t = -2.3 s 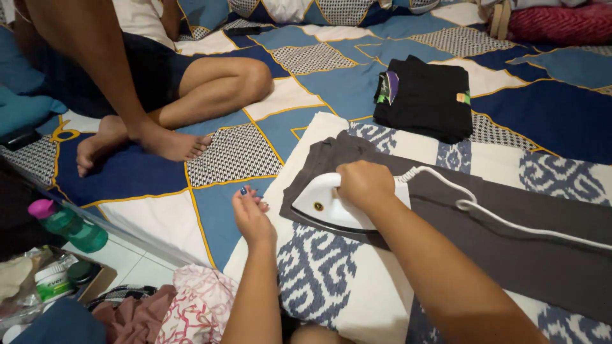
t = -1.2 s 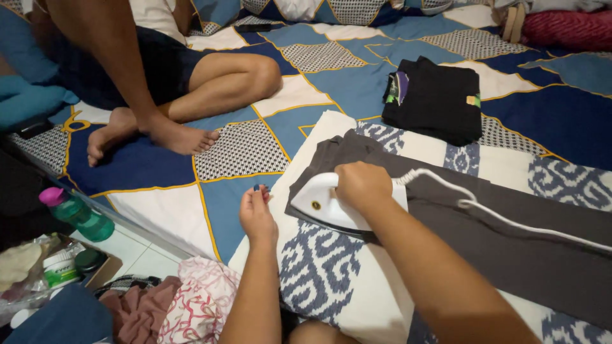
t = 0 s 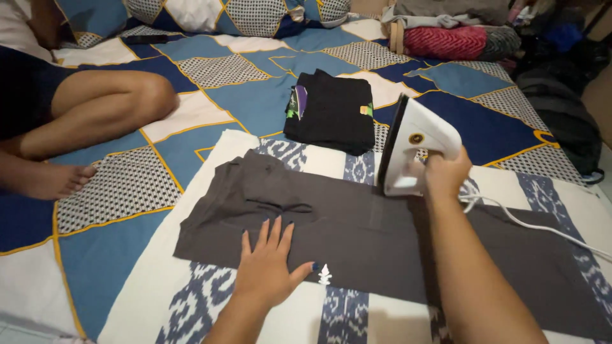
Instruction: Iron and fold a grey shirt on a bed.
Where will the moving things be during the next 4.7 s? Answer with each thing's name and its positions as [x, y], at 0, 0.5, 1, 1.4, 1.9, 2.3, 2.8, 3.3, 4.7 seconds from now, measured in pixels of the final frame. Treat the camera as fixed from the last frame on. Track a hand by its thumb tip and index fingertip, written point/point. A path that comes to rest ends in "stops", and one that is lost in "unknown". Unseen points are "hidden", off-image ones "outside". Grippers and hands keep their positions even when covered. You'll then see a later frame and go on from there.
white clothes iron: [416, 148] [404, 133] [400, 125] stops
left hand: [310, 266]/[289, 223] [311, 256]/[289, 220] [332, 192]/[315, 173] [243, 179]/[240, 152] [251, 135]/[251, 140] [267, 135]/[267, 135] [267, 151]/[252, 149] [271, 134]/[253, 140] [287, 182]/[275, 158]
right hand: [429, 145]/[438, 138] [413, 139]/[419, 136] [457, 174]/[481, 161] [309, 177]/[304, 152] [297, 160]/[306, 153] [315, 169]/[322, 153] [309, 171]/[320, 163] [315, 160]/[321, 157] [284, 205]/[298, 166]

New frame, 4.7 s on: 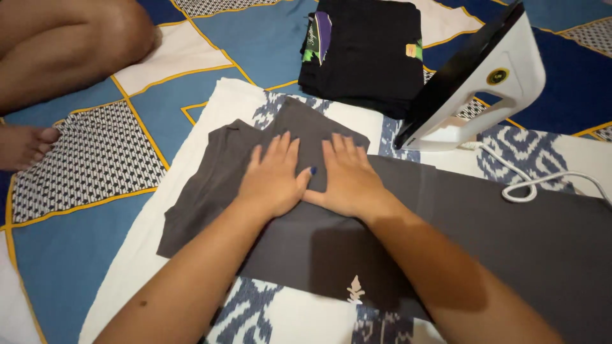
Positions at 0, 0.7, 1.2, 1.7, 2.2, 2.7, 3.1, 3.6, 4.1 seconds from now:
white clothes iron: [478, 88] [478, 88] [478, 88] [451, 69] [291, 152] [279, 168] [290, 166] [353, 155] [328, 153]
left hand: [307, 163]/[293, 129] [280, 248]/[237, 201] [267, 260]/[205, 221] [275, 263]/[201, 223] [271, 261]/[189, 228] [272, 264]/[192, 227] [272, 265]/[193, 227] [273, 268]/[194, 228] [271, 268]/[205, 222]
right hand: [303, 192]/[322, 140] [275, 141]/[287, 114] [553, 136]/[582, 102] [483, 60]/[482, 40] [285, 135]/[291, 121] [277, 155]/[275, 142] [289, 160]/[289, 144] [355, 140]/[349, 132] [325, 136]/[325, 124]

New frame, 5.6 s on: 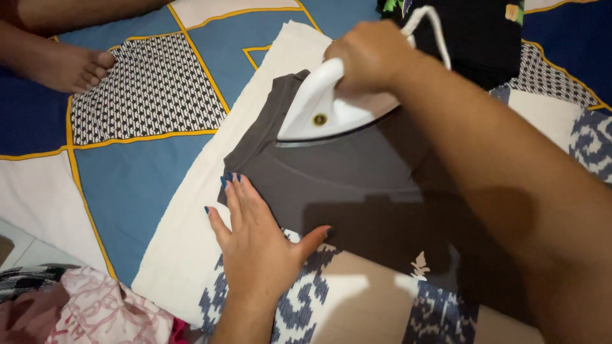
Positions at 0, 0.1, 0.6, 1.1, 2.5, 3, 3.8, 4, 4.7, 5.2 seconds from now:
white clothes iron: [342, 103] [358, 93] [395, 78] [401, 107] [389, 91] [419, 94] [409, 101] [428, 127] [415, 89] [391, 87]
left hand: [327, 232]/[241, 183] [327, 231]/[241, 184] [325, 235]/[249, 181] [324, 235]/[248, 185] [321, 229]/[262, 178] [320, 233]/[262, 177] [320, 231]/[262, 176] [320, 228]/[262, 178] [322, 230]/[254, 177] [325, 231]/[255, 177]
right hand: [342, 91]/[335, 74] [354, 79]/[351, 63] [391, 66]/[394, 48] [388, 76]/[403, 71] [369, 59]/[390, 59] [392, 63]/[418, 57] [384, 75]/[408, 64] [409, 100]/[430, 108] [411, 44]/[419, 66] [390, 24]/[411, 46]

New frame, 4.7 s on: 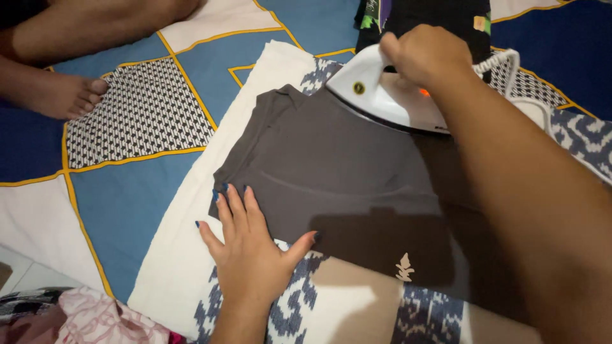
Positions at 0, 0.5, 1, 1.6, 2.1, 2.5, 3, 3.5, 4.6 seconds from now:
white clothes iron: [394, 96] [371, 96] [368, 89] [581, 94] outside outside outside outside outside
grey shirt: [464, 223] [464, 223] [464, 223] [464, 223] [464, 223] [464, 223] [464, 223] [464, 223] [448, 218]
left hand: [312, 236]/[243, 188] [314, 237]/[244, 189] [313, 234]/[244, 185] [300, 230]/[238, 188] [436, 256]/[414, 180] [550, 262]/[517, 194] [557, 265]/[520, 196] [457, 236]/[439, 170] [296, 214]/[262, 175]
right hand: [385, 54]/[396, 74] [365, 37]/[387, 56] [359, 32]/[378, 58] outside outside outside outside outside [381, 125]/[372, 111]

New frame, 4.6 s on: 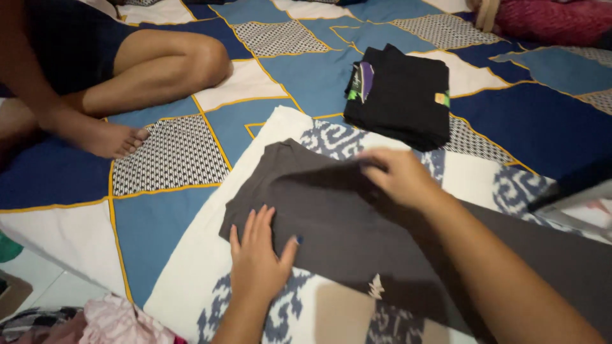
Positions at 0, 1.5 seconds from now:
grey shirt: [426, 248] [443, 261]
left hand: [297, 245]/[269, 212] [234, 248]/[240, 242]
right hand: [365, 172]/[358, 161] [421, 208]/[427, 208]

